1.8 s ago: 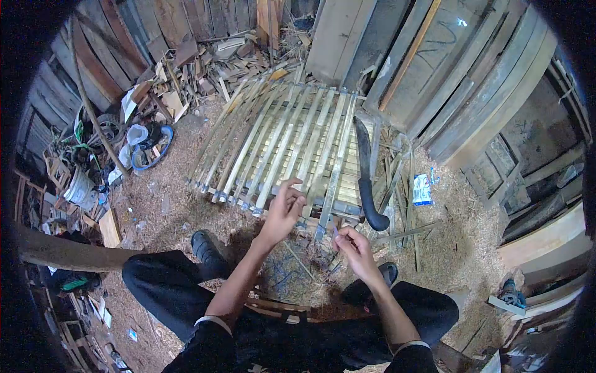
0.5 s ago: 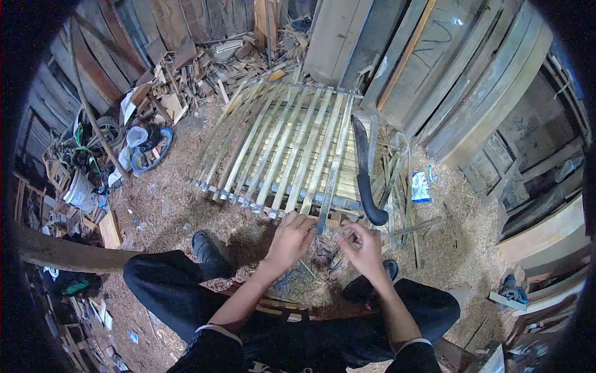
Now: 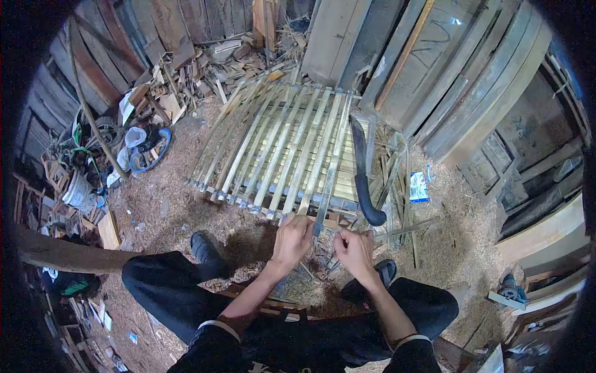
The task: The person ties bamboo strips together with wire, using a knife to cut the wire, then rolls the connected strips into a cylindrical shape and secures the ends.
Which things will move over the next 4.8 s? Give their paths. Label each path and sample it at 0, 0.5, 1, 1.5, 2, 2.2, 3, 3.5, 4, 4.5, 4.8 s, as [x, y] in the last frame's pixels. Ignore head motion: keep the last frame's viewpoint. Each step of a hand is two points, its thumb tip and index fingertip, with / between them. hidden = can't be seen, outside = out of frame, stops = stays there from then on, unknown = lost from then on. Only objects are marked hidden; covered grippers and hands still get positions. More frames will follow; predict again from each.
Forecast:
thin tying wire: [324, 228] [324, 226] [323, 220] [318, 221] [319, 217] [320, 219] [320, 217] [317, 218] [322, 219] stops
left hand: [311, 226]/[310, 223] [314, 235]/[311, 230] [319, 225]/[316, 221] [317, 226]/[311, 222] [310, 208]/[307, 190] [306, 222]/[311, 201] [315, 225]/[319, 206] [314, 223]/[320, 209] [315, 225]/[320, 216] [318, 225]/[318, 217] [319, 227]/[317, 219]
right hand: [336, 234]/[340, 242] [348, 223]/[343, 221] [333, 216]/[328, 212] [324, 221]/[322, 215] [324, 220]/[321, 218] [325, 217]/[322, 216] [323, 228]/[322, 219] [321, 229]/[317, 220] [326, 226]/[326, 220] stops

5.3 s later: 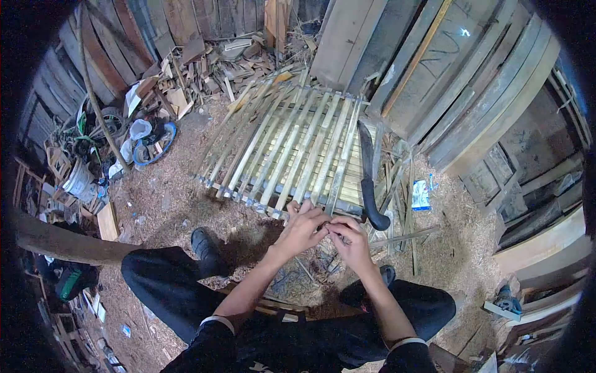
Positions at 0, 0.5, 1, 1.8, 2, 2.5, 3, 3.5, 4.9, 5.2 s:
left hand: [326, 229]/[328, 220] [324, 230]/[326, 222] [324, 231]/[321, 224] [315, 225]/[319, 219] [312, 222]/[314, 216] [289, 223]/[289, 217] [301, 232]/[294, 227] [305, 231]/[303, 232] [316, 233]/[324, 214] [316, 228]/[319, 221]
right hand: [330, 234]/[329, 225] [331, 234]/[329, 227] [329, 235]/[328, 229] [333, 231]/[334, 227] [337, 228]/[340, 225] [344, 234]/[346, 233] [334, 226]/[336, 227] [336, 223]/[333, 227] [363, 214]/[375, 199] [360, 205]/[377, 193]

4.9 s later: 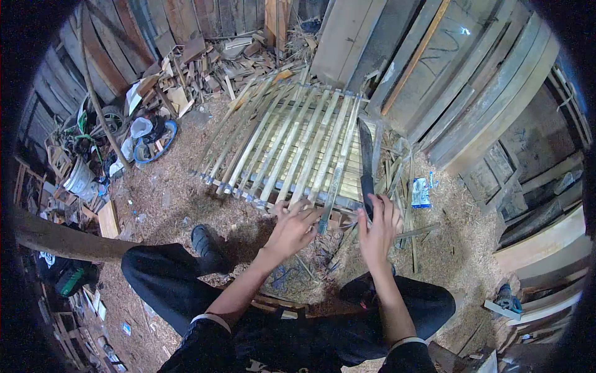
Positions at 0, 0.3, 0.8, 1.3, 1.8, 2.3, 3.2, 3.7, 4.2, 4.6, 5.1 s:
black-handled machete: [367, 174] [366, 174] [381, 179] [378, 225] [361, 220] [353, 223] [356, 227] [346, 226] [372, 216] [372, 211] [379, 213]
left hand: [315, 229]/[323, 210] [316, 224]/[318, 217] [319, 216]/[318, 210] [315, 211]/[314, 205] [326, 206]/[325, 201] [328, 207]/[327, 201] [335, 203]/[334, 196] [334, 195]/[331, 193] [298, 260]/[302, 239] [329, 231]/[331, 218] [329, 221]/[328, 218]
right hand: [362, 210]/[375, 195] [360, 201]/[376, 190] [376, 214]/[381, 206] [399, 238]/[405, 227] [386, 228]/[388, 217] [371, 230]/[380, 224] [370, 235]/[378, 232] [366, 237]/[376, 235] [392, 231]/[402, 232] [393, 227]/[403, 229] [397, 230]/[406, 231]

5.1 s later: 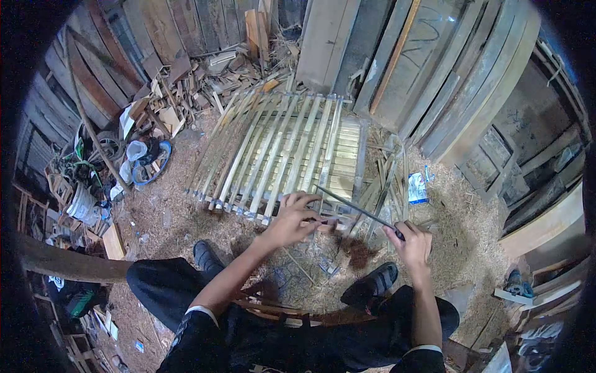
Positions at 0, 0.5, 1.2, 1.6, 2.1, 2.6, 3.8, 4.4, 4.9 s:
black-handled machete: [368, 214] [354, 236] [342, 226] [346, 227] [358, 199] [341, 176] [348, 183] [348, 183] [350, 169]
left hand: [318, 227]/[317, 224] [316, 216]/[314, 213] [318, 216]/[316, 212] [318, 212]/[316, 209] [284, 214]/[279, 213] [310, 244]/[312, 223] [308, 241]/[309, 223] [310, 242]/[311, 227] [311, 243]/[312, 228]
right hand: [388, 230]/[398, 230] [375, 241]/[389, 238] [364, 235]/[376, 232] [369, 237]/[381, 235] [369, 221]/[382, 218] [347, 208]/[349, 181] [312, 236]/[317, 229] [321, 222]/[327, 213] [352, 202]/[354, 178]

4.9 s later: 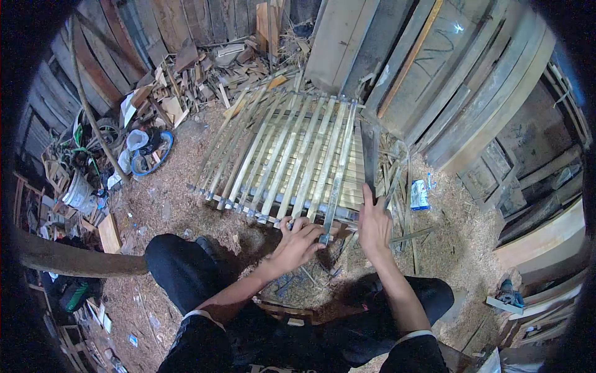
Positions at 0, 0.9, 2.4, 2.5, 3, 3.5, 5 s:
bamboo slat panel: [281, 157] [277, 159] [276, 161] [277, 162] [267, 164] [256, 166] [264, 166]
black-handled machete: [370, 179] [359, 189] stops
left hand: [322, 248]/[323, 232] [266, 226]/[271, 204] [302, 235]/[315, 214] [305, 234]/[315, 214] [304, 239]/[314, 215] [301, 243]/[312, 214] [231, 214]/[208, 183]
right hand: [364, 209]/[368, 185] [326, 241]/[309, 221] [346, 200]/[364, 176] [348, 200]/[364, 176] [326, 203]/[339, 172] [318, 208]/[310, 174] [315, 215]/[305, 175]

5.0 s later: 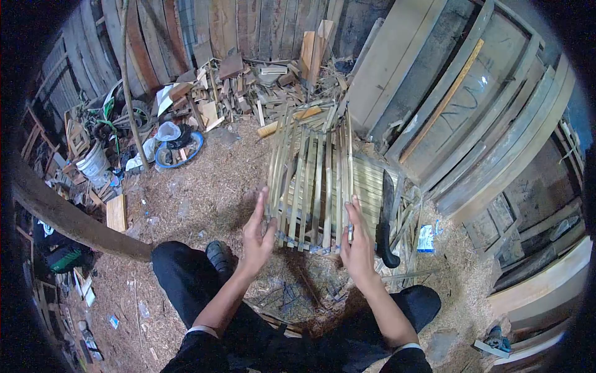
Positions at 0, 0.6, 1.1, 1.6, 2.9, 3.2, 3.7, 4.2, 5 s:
bamboo slat panel: [312, 186] [320, 183] [320, 180] stops
left hand: [273, 223]/[261, 190] [288, 232]/[309, 206] [295, 241]/[322, 219] [299, 244]/[327, 223] [304, 250]/[333, 229] unknown
right hand: [347, 237]/[350, 201] [345, 245]/[342, 210] [342, 246]/[334, 215] [341, 244]/[334, 213] [337, 244]/[333, 214] [336, 243]/[329, 214] [337, 244]/[330, 215] [337, 244]/[331, 214] [341, 246]/[338, 215]

